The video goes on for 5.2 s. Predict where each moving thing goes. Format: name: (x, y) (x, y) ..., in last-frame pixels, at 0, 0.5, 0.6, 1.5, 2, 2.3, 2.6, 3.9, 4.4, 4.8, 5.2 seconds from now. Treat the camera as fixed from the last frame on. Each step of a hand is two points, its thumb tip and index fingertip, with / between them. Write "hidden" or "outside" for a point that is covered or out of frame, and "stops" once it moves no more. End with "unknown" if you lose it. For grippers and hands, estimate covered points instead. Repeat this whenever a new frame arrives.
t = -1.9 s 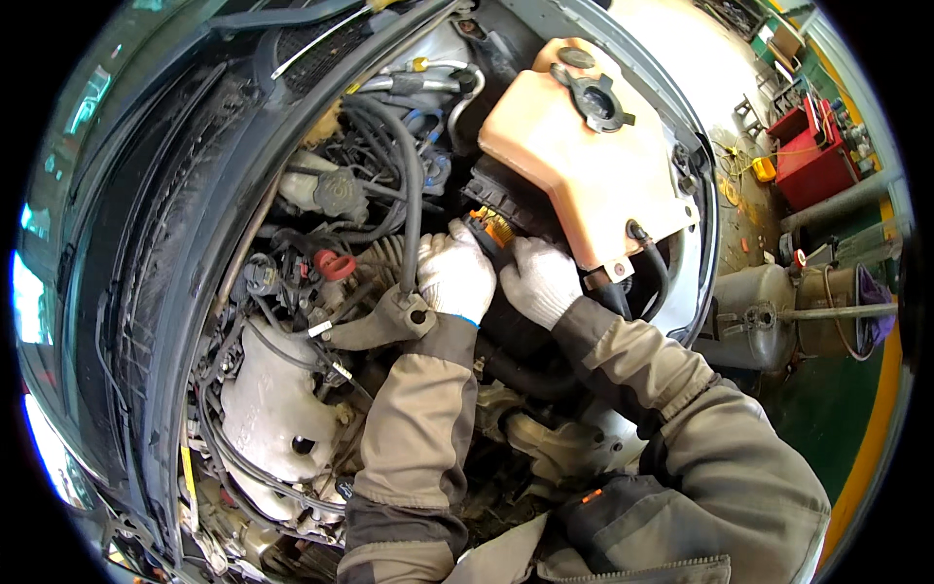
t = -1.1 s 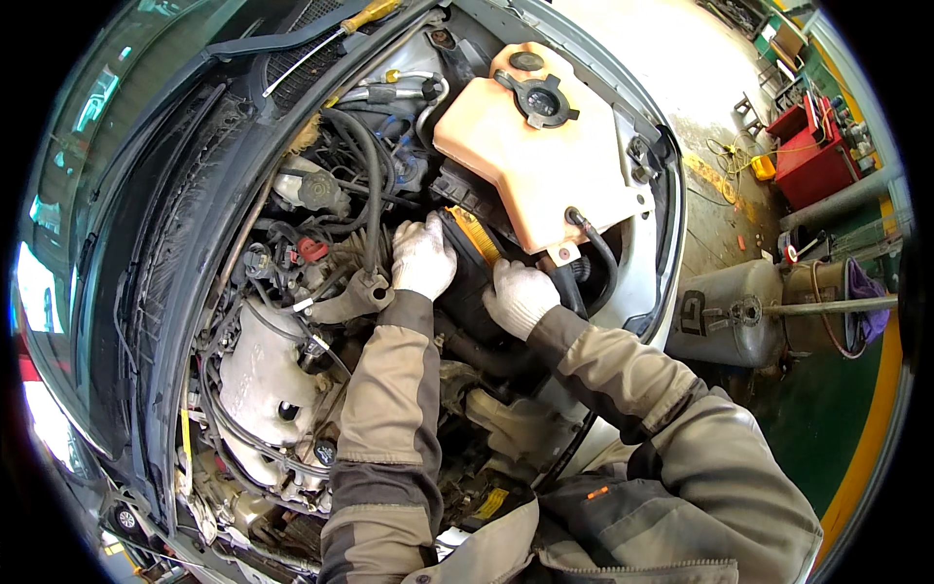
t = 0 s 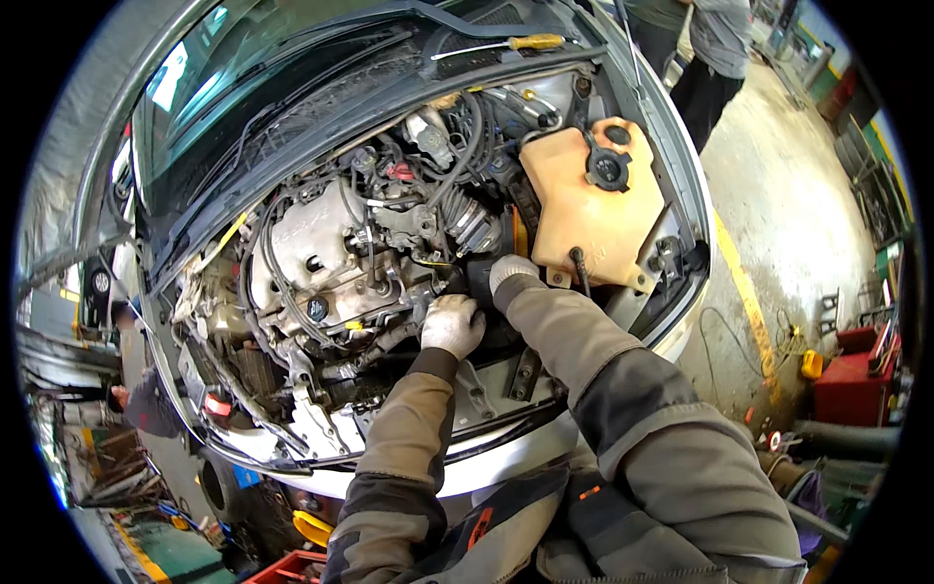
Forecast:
black air filter housing cover: (485, 285) (493, 286) (499, 286) (492, 252) (492, 252) (492, 252) (498, 260) (515, 253) (515, 250) (525, 261) (522, 263)
ribbed black air intake hose: (467, 222) (467, 222) (468, 221) (464, 213) (461, 221) (467, 221) (471, 219) (474, 206) (491, 220) (479, 218) (475, 220)
left hand: (479, 317)/(474, 308) (473, 311)/(474, 299) (475, 310)/(474, 298) (403, 232)/(403, 214) (397, 222)/(396, 203) (412, 253)/(404, 244) (484, 273)/(456, 255) (493, 248)/(465, 231) (493, 240)/(461, 231) (501, 231)/(455, 231) (498, 250)/(481, 234)
right hand: (498, 278)/(501, 276) (494, 267)/(509, 260) (490, 245)/(495, 238) (455, 211)/(461, 208) (450, 211)/(456, 219) (453, 193)/(463, 198) (451, 192)/(463, 190) (470, 199)/(447, 178) (467, 218)/(474, 216) (459, 224)/(460, 221) (460, 222)/(458, 222)

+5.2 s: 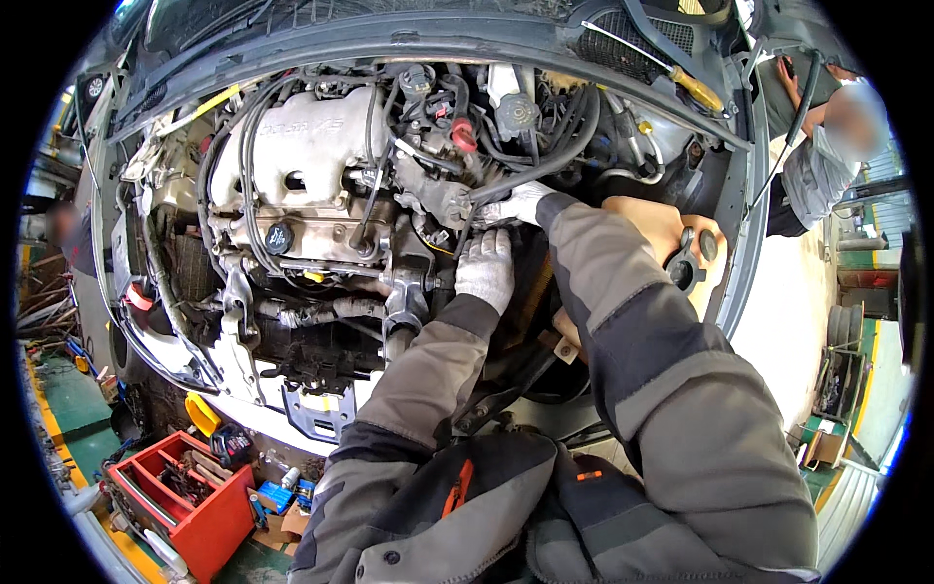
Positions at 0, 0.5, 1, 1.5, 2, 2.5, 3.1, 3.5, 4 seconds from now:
yellow-handled screwdriver: (665, 70) (665, 70) (665, 70) (665, 70) (665, 70) (665, 70) (665, 69) (672, 56) (635, 274)
black air filter housing cover: (522, 283) (518, 280) (515, 284) (496, 284) (513, 282) (520, 287) (494, 294) stops
ribbed black air intake hose: (499, 215) (497, 216) (495, 200) (477, 203) (488, 200) (486, 209) (497, 212) stops
left hand: (507, 260)/(498, 234) (508, 261)/(499, 234) (506, 224)/(470, 226) (503, 218)/(459, 223) (512, 213)/(474, 226) (511, 258)/(490, 232) (484, 220)/(456, 209) (481, 223)/(451, 213) (480, 216)/(455, 219)
right hand: (485, 213)/(480, 206) (480, 214)/(485, 204) (488, 199)/(494, 195) (487, 177)/(489, 182) (494, 179)/(498, 184) (498, 185)/(499, 194) (706, 93)/(706, 72) (698, 82)/(701, 64) (678, 296)/(668, 273)

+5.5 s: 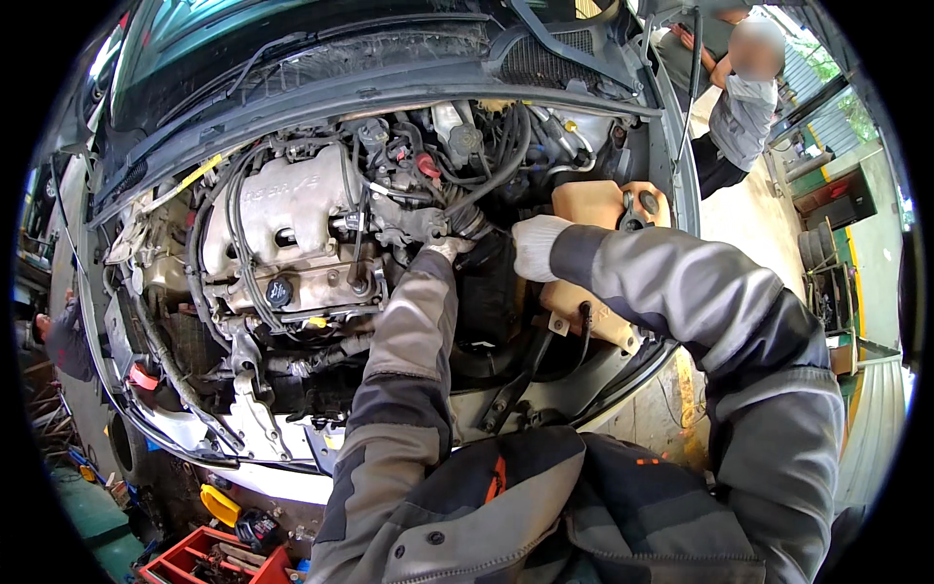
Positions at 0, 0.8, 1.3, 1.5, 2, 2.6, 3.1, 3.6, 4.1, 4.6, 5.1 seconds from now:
yellow-handled screwdriver: (505, 231) (492, 253) (488, 254) (487, 246) (589, 81) (581, 77) stops
black air filter housing cover: (487, 295) (487, 295) (487, 295) (487, 295) (487, 295) (509, 287) stops
ribbed black air intake hose: (467, 220) (459, 218) (453, 223) (448, 216) (454, 226) (466, 216) (457, 231) (459, 233) (453, 227) (461, 239) (460, 235)
left hand: (471, 243)/(461, 242) (456, 239)/(444, 242) (453, 240)/(448, 247) (451, 231)/(450, 241) (460, 245)/(417, 248) (493, 276)/(471, 241) (483, 266)/(476, 245) (488, 270)/(480, 247) (471, 266)/(468, 256) (482, 273)/(475, 256) (477, 270)/(474, 258)
right hand: (529, 262)/(535, 257) (497, 303)/(500, 259) (493, 311)/(496, 268) (485, 297)/(496, 259) (630, 106)/(623, 77) (485, 225)/(488, 219) (445, 227)/(457, 209) (441, 219)/(458, 208) (442, 231)/(450, 215) (443, 220)/(458, 213) (448, 233)/(464, 216)

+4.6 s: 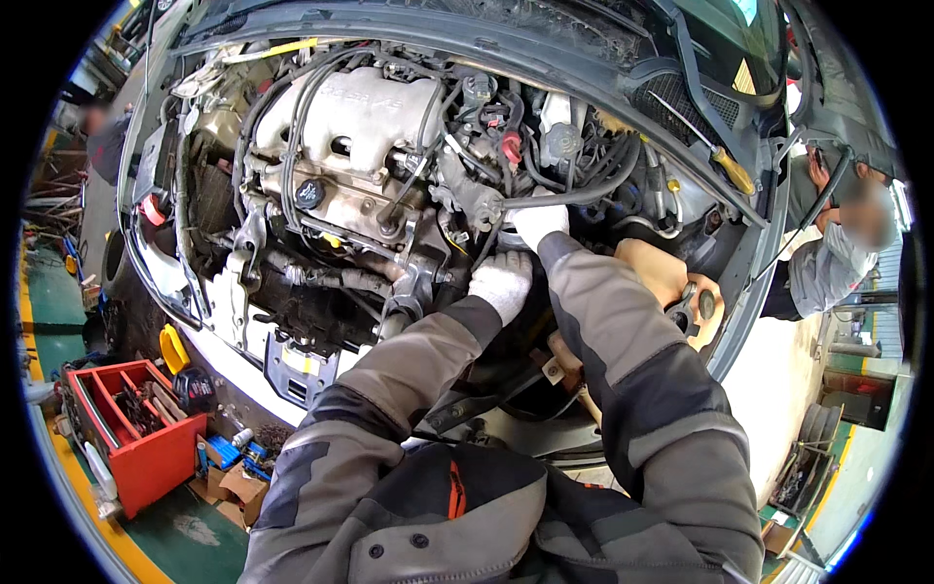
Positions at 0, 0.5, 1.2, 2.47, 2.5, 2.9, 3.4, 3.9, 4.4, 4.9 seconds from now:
black air filter housing cover: (531, 310) (526, 309) (525, 316) (512, 317) (512, 317) (513, 319) (517, 316) (524, 312) (522, 314) (511, 305)
left hand: (515, 278)/(518, 258) (512, 272)/(515, 259) (515, 283)/(522, 270) (520, 268)/(538, 241) (520, 267)/(538, 242) (519, 271)/(536, 245) (516, 274)/(535, 242) (520, 284)/(531, 253) (522, 284)/(539, 252) (489, 288)/(499, 277)
right hand: (507, 207)/(525, 208) (504, 222)/(528, 214) (518, 206)/(535, 204) (565, 273)/(568, 271) (565, 273)/(568, 271) (563, 270)/(567, 270) (573, 277)/(571, 276) (510, 221)/(522, 221) (517, 211)/(541, 206) (519, 224)/(526, 215)

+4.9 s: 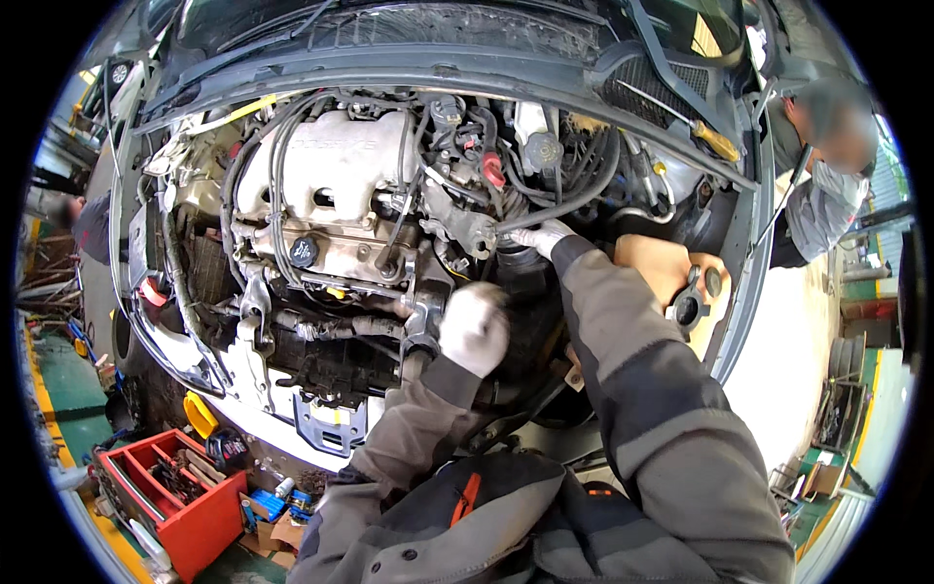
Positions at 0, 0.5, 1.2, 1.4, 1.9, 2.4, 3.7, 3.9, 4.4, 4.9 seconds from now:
ribbed black air intake hose: (518, 251) (511, 249) (521, 244) (516, 246) (512, 243) (515, 247) (493, 246) (513, 250) (520, 256) (515, 249)
left hand: (494, 311)/(501, 298) (480, 245)/(472, 254) (512, 225)/(498, 222) (494, 233)/(487, 235) (485, 236)/(496, 238) (485, 234)/(485, 234) (461, 239)/(464, 236) (487, 236)/(492, 241) (532, 353)/(487, 305) (523, 330)/(512, 303)
right hand: (509, 236)/(514, 223) (504, 227)/(513, 222) (515, 223)/(526, 216) (502, 225)/(513, 215) (499, 228)/(507, 212) (499, 227)/(509, 213) (483, 221)/(486, 214) (508, 230)/(508, 227) (504, 246)/(518, 241) (523, 253)/(523, 249)

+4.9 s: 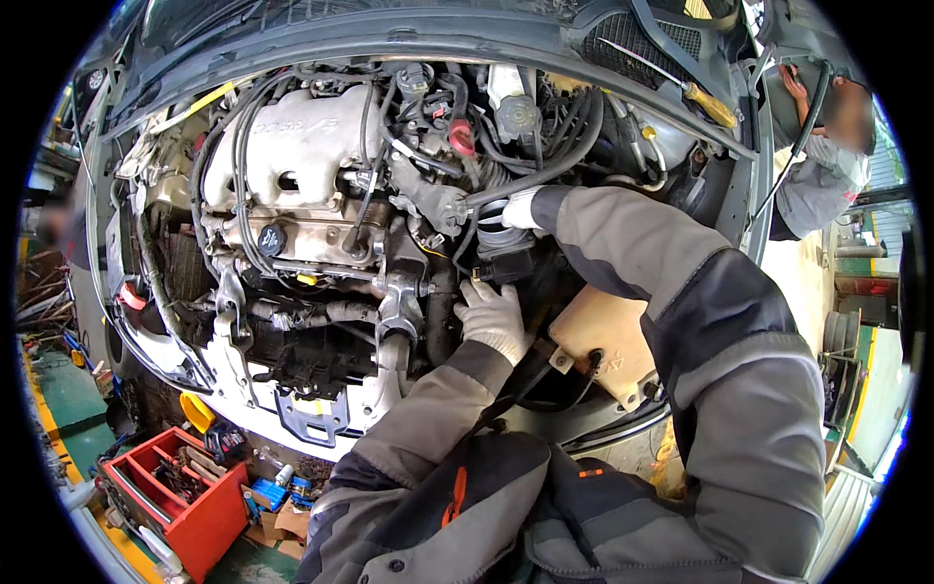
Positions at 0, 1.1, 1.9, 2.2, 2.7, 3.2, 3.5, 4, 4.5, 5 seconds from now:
black air filter housing cover: (521, 299) (516, 294) (498, 310) (496, 306) (499, 296) (500, 310) (514, 308) (493, 295) (518, 309) (511, 319)
left hand: (509, 308)/(497, 280) (521, 325)/(514, 298) (507, 349)/(490, 345) (508, 345)/(497, 342) (518, 318)/(506, 313) (479, 321)/(471, 314) (512, 332)/(509, 317) (543, 287)/(548, 266) (512, 340)/(510, 327) (468, 276)/(468, 260)
right hand: (508, 227)/(509, 223) (500, 218)/(507, 218) (492, 244)/(501, 233) (493, 236)/(508, 227) (492, 237)/(505, 225) (498, 236)/(502, 226) (548, 220)/(546, 203) (658, 289)/(652, 278) (619, 351)/(617, 325) (660, 47)/(654, 52)

